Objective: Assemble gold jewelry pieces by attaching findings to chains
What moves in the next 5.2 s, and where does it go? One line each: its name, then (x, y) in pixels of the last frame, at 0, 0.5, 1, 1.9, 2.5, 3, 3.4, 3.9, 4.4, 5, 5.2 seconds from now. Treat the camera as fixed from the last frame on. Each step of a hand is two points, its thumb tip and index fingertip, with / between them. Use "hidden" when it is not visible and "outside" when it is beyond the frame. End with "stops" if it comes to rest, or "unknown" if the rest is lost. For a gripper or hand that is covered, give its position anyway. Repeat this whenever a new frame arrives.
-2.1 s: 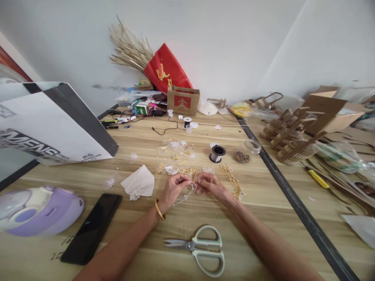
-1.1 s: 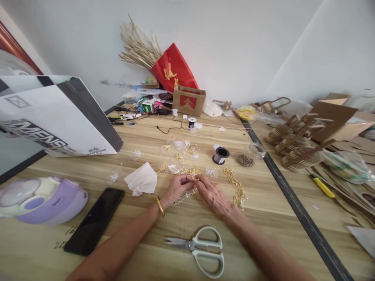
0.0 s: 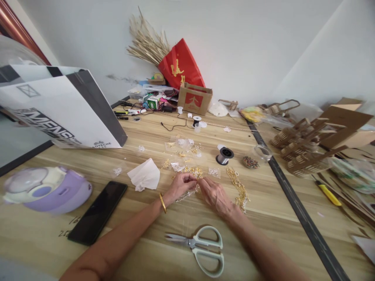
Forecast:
thin beaded jewelry chain: (189, 194) (189, 193) (189, 193) (190, 193) (190, 192) (194, 188) (194, 187) (194, 189) (189, 193) stops
right hand: (202, 186)/(199, 191) (202, 187)/(200, 191) (198, 186)/(197, 183) (199, 184)/(199, 185) (199, 182)/(199, 187) (199, 182)/(200, 186) (199, 184)/(200, 187) (200, 183)/(201, 185) (201, 184)/(198, 185) (200, 182)/(201, 187) (199, 182)/(201, 188)

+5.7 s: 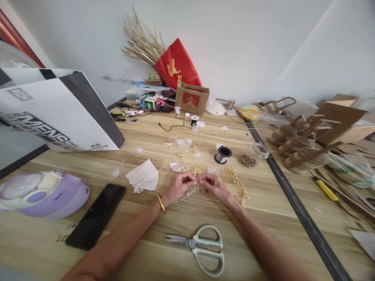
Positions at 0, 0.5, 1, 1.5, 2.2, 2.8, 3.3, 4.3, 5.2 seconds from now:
thin beaded jewelry chain: (188, 193) (183, 190) (182, 189) (188, 190) (194, 187) (193, 189) (189, 190) (192, 191) (196, 193)
left hand: (199, 183)/(196, 184) (193, 178)/(190, 179) (193, 174)/(190, 176) (195, 180)/(194, 183) (200, 184)/(196, 185) (199, 185)/(195, 187) (198, 181)/(194, 183) (200, 186)/(195, 183) (201, 191)/(198, 190)
right hand: (198, 181)/(198, 185) (199, 184)/(202, 187) (202, 177)/(202, 183) (206, 173)/(205, 178) (204, 175)/(204, 183) (203, 176)/(203, 184) (199, 183)/(199, 176) (200, 184)/(201, 187) (198, 184)/(198, 187)

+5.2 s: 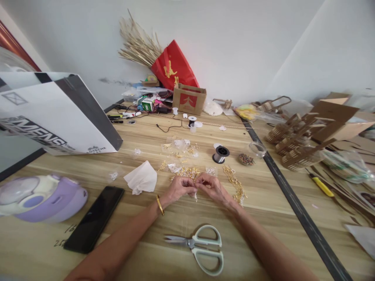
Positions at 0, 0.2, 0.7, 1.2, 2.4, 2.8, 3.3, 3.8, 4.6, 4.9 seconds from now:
thin beaded jewelry chain: (194, 194) (194, 194) (189, 192) (191, 193) (190, 194) (192, 195) (191, 192) (189, 192) stops
left hand: (199, 191)/(196, 190) (198, 189)/(195, 188) (196, 185)/(194, 184) (197, 187)/(194, 186) (198, 189)/(194, 188) (197, 190)/(194, 191) (198, 188)/(194, 186) (197, 184)/(193, 182) (194, 176)/(192, 176) (198, 182)/(197, 179)

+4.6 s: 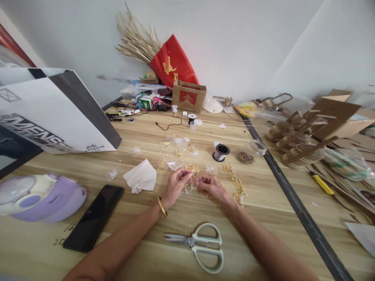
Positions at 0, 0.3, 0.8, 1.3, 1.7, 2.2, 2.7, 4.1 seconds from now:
left hand: (194, 175)/(192, 174) (198, 180)/(197, 178) (198, 186)/(196, 184) (197, 182)/(196, 182) (196, 181)/(195, 183) (198, 183)/(194, 186) (196, 187)/(196, 189) (197, 180)/(195, 185)

